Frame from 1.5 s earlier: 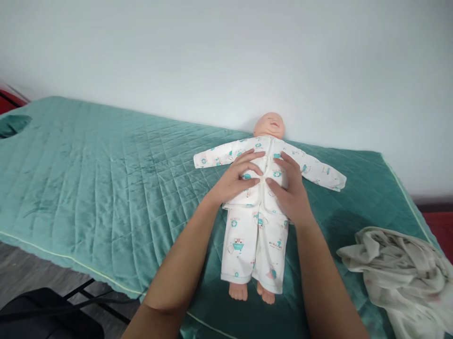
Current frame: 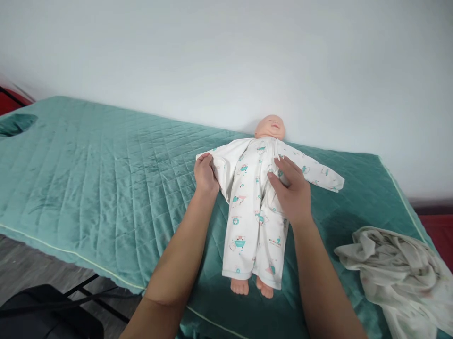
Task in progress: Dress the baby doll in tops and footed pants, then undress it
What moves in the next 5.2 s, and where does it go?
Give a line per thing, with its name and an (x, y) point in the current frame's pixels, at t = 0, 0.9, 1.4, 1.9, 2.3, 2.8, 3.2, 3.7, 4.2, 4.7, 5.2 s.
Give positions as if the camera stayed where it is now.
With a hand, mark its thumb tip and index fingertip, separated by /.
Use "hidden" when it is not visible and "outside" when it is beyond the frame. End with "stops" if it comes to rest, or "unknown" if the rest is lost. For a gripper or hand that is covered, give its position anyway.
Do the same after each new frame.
baby doll: (260, 183) (260, 183) (260, 183) (260, 183) (260, 183) (260, 183) (260, 183) (262, 179) (264, 193) (262, 198) (257, 199)
white printed baby top: (237, 162) (241, 158) (240, 158) (235, 163) (231, 169) (231, 172) (229, 184) (226, 183) (224, 191) stops
left hand: (214, 153)/(209, 156) (241, 157)/(240, 151) (239, 157)/(238, 148) (229, 151)/(233, 145) (222, 150)/(223, 146) (227, 151)/(225, 148) (233, 154)/(239, 142) (242, 154)/(248, 142) (237, 163)/(248, 149) (222, 168)/(230, 155) (219, 161)/(219, 157)
right hand: (270, 175)/(272, 162) (293, 170)/(297, 160) (298, 170)/(293, 158) (299, 171)/(291, 157) (294, 172)/(290, 155) (295, 166)/(299, 156) (295, 165)/(293, 150) (291, 160)/(286, 149) (295, 172)/(290, 158) (294, 178)/(296, 165) (266, 169)/(259, 158)

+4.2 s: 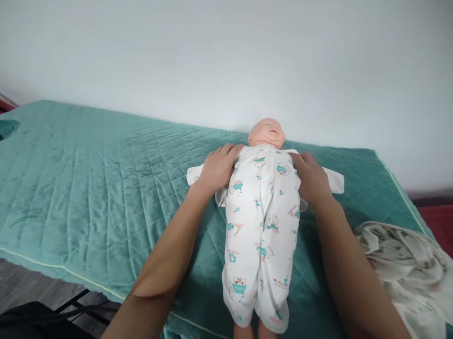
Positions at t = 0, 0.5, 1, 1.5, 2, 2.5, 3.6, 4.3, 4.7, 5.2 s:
baby doll: (263, 193) (261, 198) (256, 200) (263, 197) (263, 198) (270, 199) (274, 198) (266, 202) (265, 195) (262, 201)
white printed baby top: (222, 193) (222, 188) (221, 191) (221, 190) (220, 190) (224, 188) (229, 188) (224, 192) (301, 196) (302, 195)
left hand: (234, 163)/(244, 148) (218, 169)/(227, 155) (215, 162)/(215, 158) (215, 163)/(216, 158) (214, 161)/(216, 158) (208, 166)/(215, 154) (212, 170)/(213, 164) (216, 171)/(218, 155) (224, 173)/(220, 156) (300, 173)/(295, 171)
right hand: (293, 170)/(288, 156) (293, 176)/(294, 162) (264, 168)/(257, 157) (225, 170)/(227, 164) (224, 171)/(224, 163) (231, 164)/(231, 160) (233, 161)/(232, 156) (275, 160)/(270, 153) (304, 174)/(299, 164) (310, 171)/(304, 168)

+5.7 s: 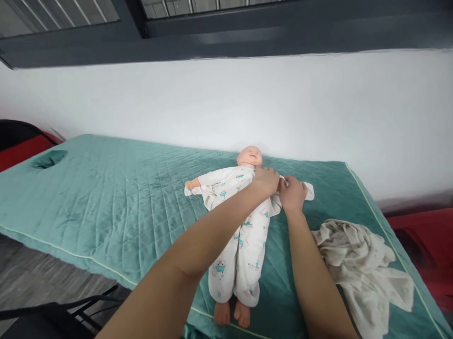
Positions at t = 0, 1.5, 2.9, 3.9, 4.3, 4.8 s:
baby doll: (241, 203) (228, 200) stops
white printed baby top: (276, 202) (269, 198) (279, 192) stops
white printed baby pants: (239, 243) (239, 243) (239, 243) (228, 244) (228, 251) (230, 250)
left hand: (274, 185)/(276, 176) (258, 174)/(265, 168) (226, 179)/(231, 170) (217, 191)/(222, 191) (223, 192)/(219, 204) (214, 199)/(211, 214)
right hand: (285, 180)/(283, 180) (298, 176)/(300, 175) (238, 195)/(245, 171) (239, 198)/(242, 195) (238, 204)/(241, 208) (239, 203)/(244, 207)

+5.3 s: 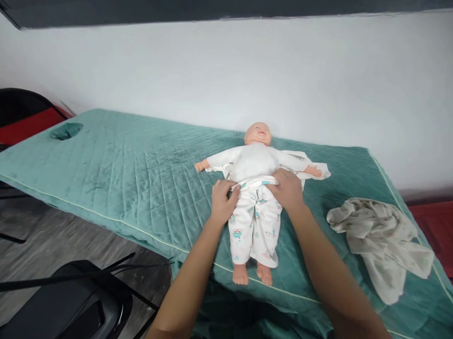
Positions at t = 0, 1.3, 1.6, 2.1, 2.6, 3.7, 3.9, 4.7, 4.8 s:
white printed baby pants: (255, 221) (255, 212) (255, 213) (255, 217) (254, 219) (254, 226) (254, 226) (257, 227) (258, 228)
left hand: (239, 186)/(237, 191) (246, 179)/(243, 178) (245, 180)/(242, 179) (243, 196)/(241, 190) (243, 195)/(241, 194) (240, 209)/(238, 210) (240, 209)/(239, 209) (239, 220)/(240, 226) (239, 223)/(240, 229)
right hand: (267, 178)/(272, 184) (270, 181)/(272, 181) (271, 182)/(276, 182) (270, 195)/(274, 196) (266, 203)/(272, 208) (265, 223)/(271, 229) (264, 218)/(270, 224) (271, 215)/(274, 217) (272, 216)/(275, 216)

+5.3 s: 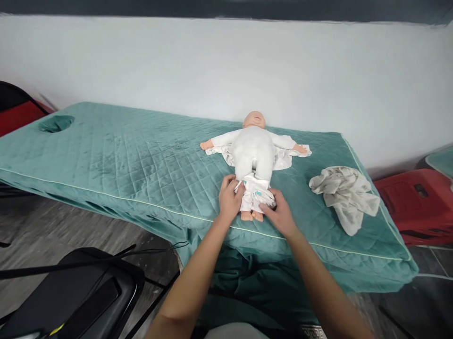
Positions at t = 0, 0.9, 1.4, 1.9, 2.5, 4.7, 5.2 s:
white printed baby pants: (256, 194) (253, 183) (254, 184) (252, 190) (256, 208) (220, 156) (232, 163)
left hand: (241, 183)/(241, 189) (240, 173)/(240, 182) (256, 206)/(246, 182) (253, 203)/(244, 183) (248, 219)/(249, 199) (233, 34)/(235, 54) (228, 170)/(224, 156)
right hand: (259, 206)/(263, 196) (254, 196)/(260, 177) (255, 197)/(261, 178) (255, 201)/(262, 184) (268, 217)/(264, 199) (232, 106)/(239, 92) (250, 109)/(252, 106)

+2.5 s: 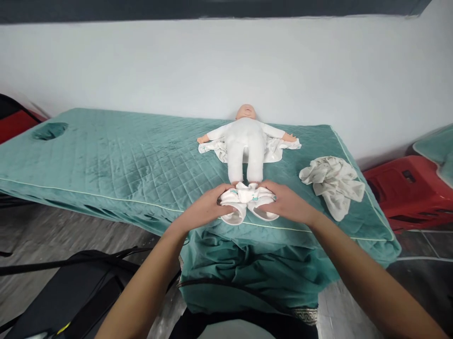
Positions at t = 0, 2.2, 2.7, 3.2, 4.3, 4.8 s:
baby doll: (246, 137) (246, 137) (246, 137) (238, 137) (170, 128) (163, 132)
white printed baby pants: (246, 201) (193, 146) (219, 157) (205, 171) stops
left hand: (237, 210)/(239, 192) (186, 38)/(193, 55) (216, 165)/(212, 152) (227, 151)/(227, 148) (156, 130)/(165, 135) (155, 137)/(150, 136)
right hand: (256, 207)/(253, 191) (199, 100)/(207, 88) (231, 105)/(234, 102) unknown

